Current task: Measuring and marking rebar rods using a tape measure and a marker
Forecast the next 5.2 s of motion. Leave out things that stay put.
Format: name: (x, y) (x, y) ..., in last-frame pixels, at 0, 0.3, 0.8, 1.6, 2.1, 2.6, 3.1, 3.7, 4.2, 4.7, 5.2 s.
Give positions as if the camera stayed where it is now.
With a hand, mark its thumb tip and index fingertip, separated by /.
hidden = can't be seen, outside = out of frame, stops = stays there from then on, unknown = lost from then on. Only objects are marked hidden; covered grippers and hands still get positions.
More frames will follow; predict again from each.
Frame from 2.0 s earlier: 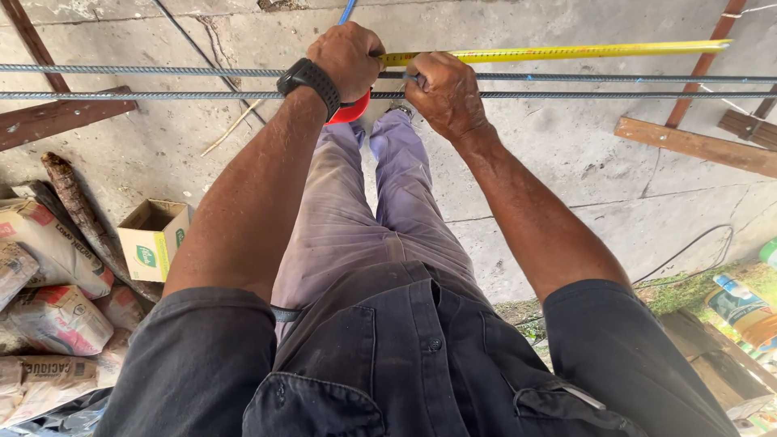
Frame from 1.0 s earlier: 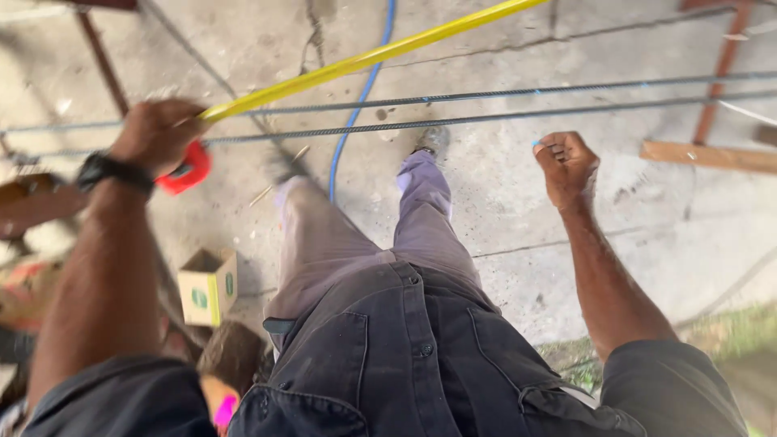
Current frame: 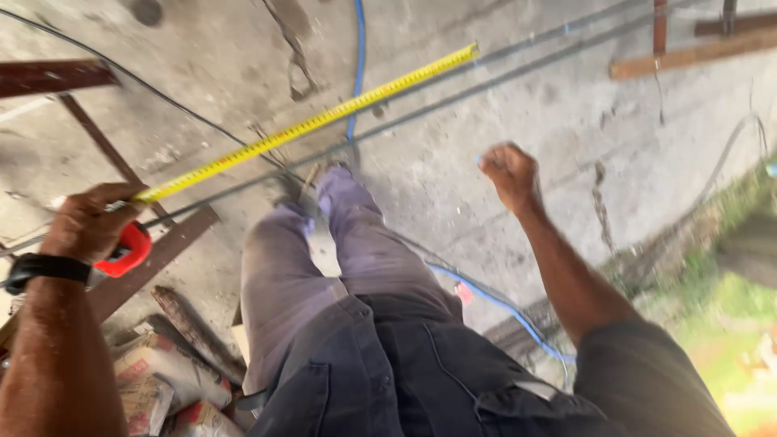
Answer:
red tape measure with yellow blade: (125, 250) (122, 250) (120, 245) (120, 247) (121, 248) (121, 248) (123, 248) (124, 244) (130, 242) (130, 241) (142, 238)
small blue chalk marker: (480, 160) (472, 185) (441, 210) (423, 178) (385, 107) (378, 106) (383, 111) (285, 146) (280, 147) (230, 166) (158, 191)
left hand: (143, 213)/(146, 199) (141, 206)/(146, 200) (136, 204)/(146, 197) (137, 203)/(148, 196) (137, 204)/(147, 201) (137, 203)/(148, 201) (136, 205)/(148, 201) (137, 199)/(147, 193) (145, 199)/(150, 194) (143, 197)/(150, 192) (142, 189)/(153, 186)
right hand: (484, 169)/(490, 170) (471, 186)/(475, 185) (443, 212)/(446, 211) (425, 180)/(429, 177) (385, 107)/(391, 105) (380, 107)/(382, 104) (392, 108)/(388, 109) (286, 147)/(286, 141) (288, 147)/(287, 148) (231, 165)/(229, 161) (161, 192)/(164, 189)

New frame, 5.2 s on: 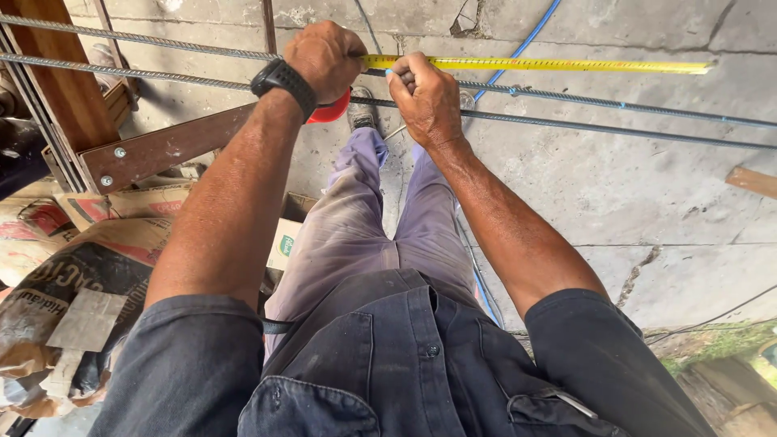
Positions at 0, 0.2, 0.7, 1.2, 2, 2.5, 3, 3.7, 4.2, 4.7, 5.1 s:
red tape measure with yellow blade: (329, 107) (333, 108) (337, 109) (336, 106) (233, 228) (46, 153) outside outside outside outside outside
small blue chalk marker: (390, 73) (387, 72) (386, 76) (482, 75) (488, 105) (353, 74) (227, 28) outside outside outside outside
left hand: (362, 59)/(368, 60) (364, 58)/(368, 64) (363, 56)/(369, 64) (363, 53)/(370, 58) (256, 186)/(269, 172) (54, 96)/(64, 93) outside outside outside outside outside
right hand: (391, 76)/(396, 74) (392, 72)/(396, 76) (393, 73)/(395, 84) (485, 81)/(493, 72) (494, 108)/(494, 99) (355, 80)/(364, 71) (226, 32)/(241, 28) outside outside outside/(239, 6) outside

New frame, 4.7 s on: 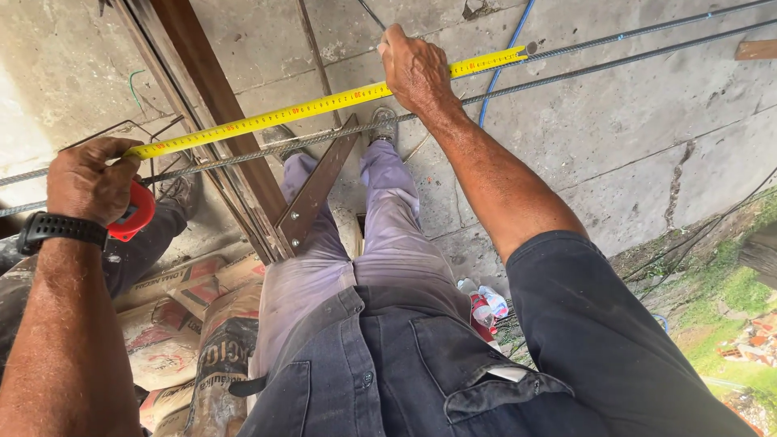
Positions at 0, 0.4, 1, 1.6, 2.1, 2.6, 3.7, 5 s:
red tape measure with yellow blade: (131, 211) (123, 209) (127, 206) (127, 207) (124, 204) (123, 204) (137, 200) (141, 195)
small blue chalk marker: (387, 36) (396, 31) (469, 63) (432, 81) (431, 82) (420, 80) (302, 107) hidden
left hand: (130, 161)/(139, 148) (130, 159)/(137, 147) (126, 156)/(139, 146) (129, 155)/(136, 148) (127, 152)/(139, 147) (123, 152)/(136, 141) (137, 144)/(139, 137) (128, 141)/(134, 137)
right hand: (385, 47)/(392, 49) (402, 28)/(400, 32) (469, 70)/(473, 54) (430, 86)/(432, 78) (430, 86)/(433, 79) (421, 83)/(423, 78) (304, 110)/(306, 110) (158, 178)/(163, 175)

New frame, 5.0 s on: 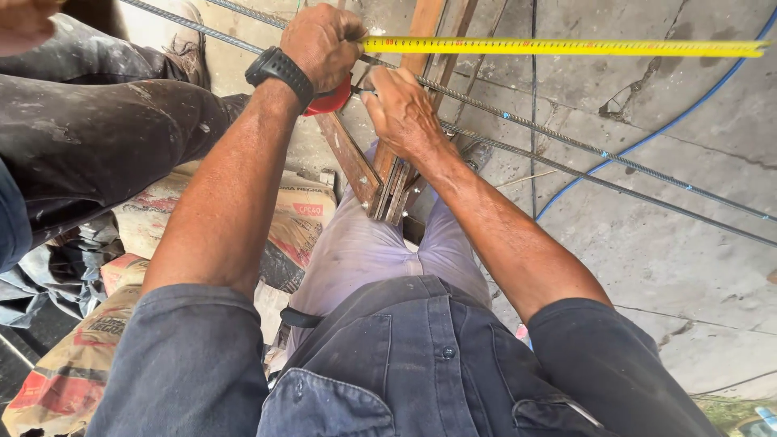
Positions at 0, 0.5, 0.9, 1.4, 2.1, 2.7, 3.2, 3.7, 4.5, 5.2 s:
red tape measure with yellow blade: (329, 97) (326, 93) (333, 93) (331, 95) (396, 165) (488, 206) (556, 230) (526, 261) (422, 205) (372, 168)
small blue chalk marker: hidden (390, 59) (388, 59) (384, 70) (461, 140) hidden hidden hidden hidden (419, 125)
left hand: (357, 48)/(362, 48) (349, 42)/(355, 51) (350, 41)/(364, 50) (353, 42)/(360, 52) (395, 117)/(403, 104) (467, 178)/(477, 161) (426, 142)/(434, 134) (456, 168)/(465, 168) (416, 147)/(409, 153) (369, 110)/(371, 117)
right hand: (367, 95)/(376, 96) (395, 57)/(399, 67) (387, 58)/(393, 64) (393, 67)/(394, 81) (474, 136)/(460, 140) (482, 169)/(466, 184) (524, 219)/(537, 222) (491, 245)/(502, 229) (531, 175)/(519, 181) (421, 125)/(417, 119)

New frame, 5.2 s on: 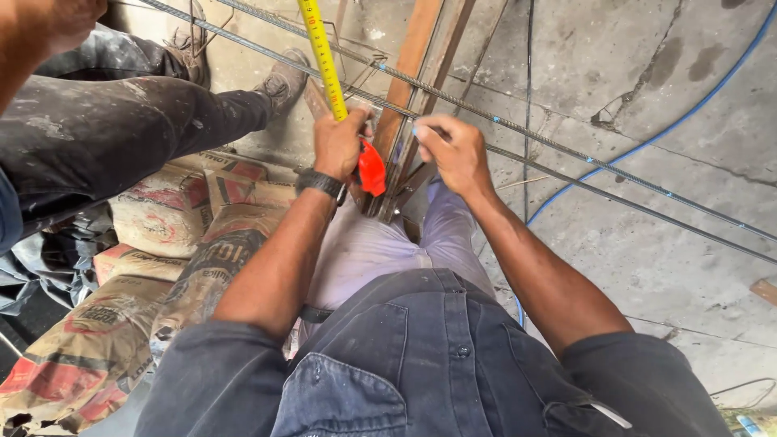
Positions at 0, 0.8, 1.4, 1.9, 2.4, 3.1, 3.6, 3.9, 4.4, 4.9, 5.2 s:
red tape measure with yellow blade: (370, 169) (319, 130) (316, 135) (310, 135) (308, 134) (353, 204) (409, 287) (428, 276) (544, 265) (588, 249) (592, 251)
small blue chalk marker: (416, 130) (382, 93) (381, 137) (488, 143) (476, 176) (595, 187) (584, 190) (565, 213) (672, 222) (637, 219) (712, 247)
left hand: (369, 113)/(371, 120) (310, 70)/(306, 89) (307, 77)/(307, 89) (308, 73)/(307, 85) (304, 76)/(303, 89) (356, 145)/(350, 153) (424, 232)/(418, 243) (460, 234)/(446, 241) (582, 228)/(564, 235) (611, 204)/(596, 215) (619, 206)/(598, 218)
right hand: (419, 130)/(415, 123) (383, 98)/(386, 95) (376, 138)/(377, 135) (485, 149)/(491, 142) (472, 177)/(476, 184) (595, 191)/(597, 188) (584, 191)/(586, 188) (562, 211)/(565, 211) (673, 225)/(677, 220) (624, 223)/(632, 216) (705, 248)/(718, 244)

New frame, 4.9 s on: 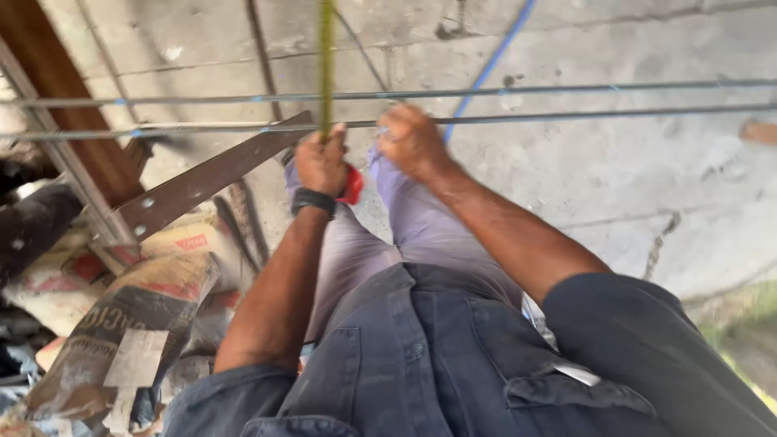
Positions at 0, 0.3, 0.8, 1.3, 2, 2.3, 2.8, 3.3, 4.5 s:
red tape measure with yellow blade: (350, 185) (351, 186) (347, 181) (354, 182) (578, 180) (578, 162) (576, 164) (612, 180) (691, 157)
small blue chalk marker: (382, 130) (473, 125) (504, 112) (528, 160) (635, 107) (620, 106) (601, 118) (734, 104) (749, 98)
left hand: (341, 127)/(342, 145) (343, 125)/(342, 147) (340, 120)/(342, 144) (346, 123)/(349, 143) (587, 123)/(574, 142) (571, 109)/(573, 125) (569, 112)/(572, 123) (628, 128)/(619, 142) (697, 107)/(689, 123)
right hand: (373, 141)/(373, 130) (472, 129)/(474, 120) (502, 114)/(504, 107) (527, 162)/(531, 160) (636, 112)/(634, 102) (624, 110)/(624, 104) (598, 120)/(601, 116) (733, 103)/(738, 100) (751, 100)/(753, 95)

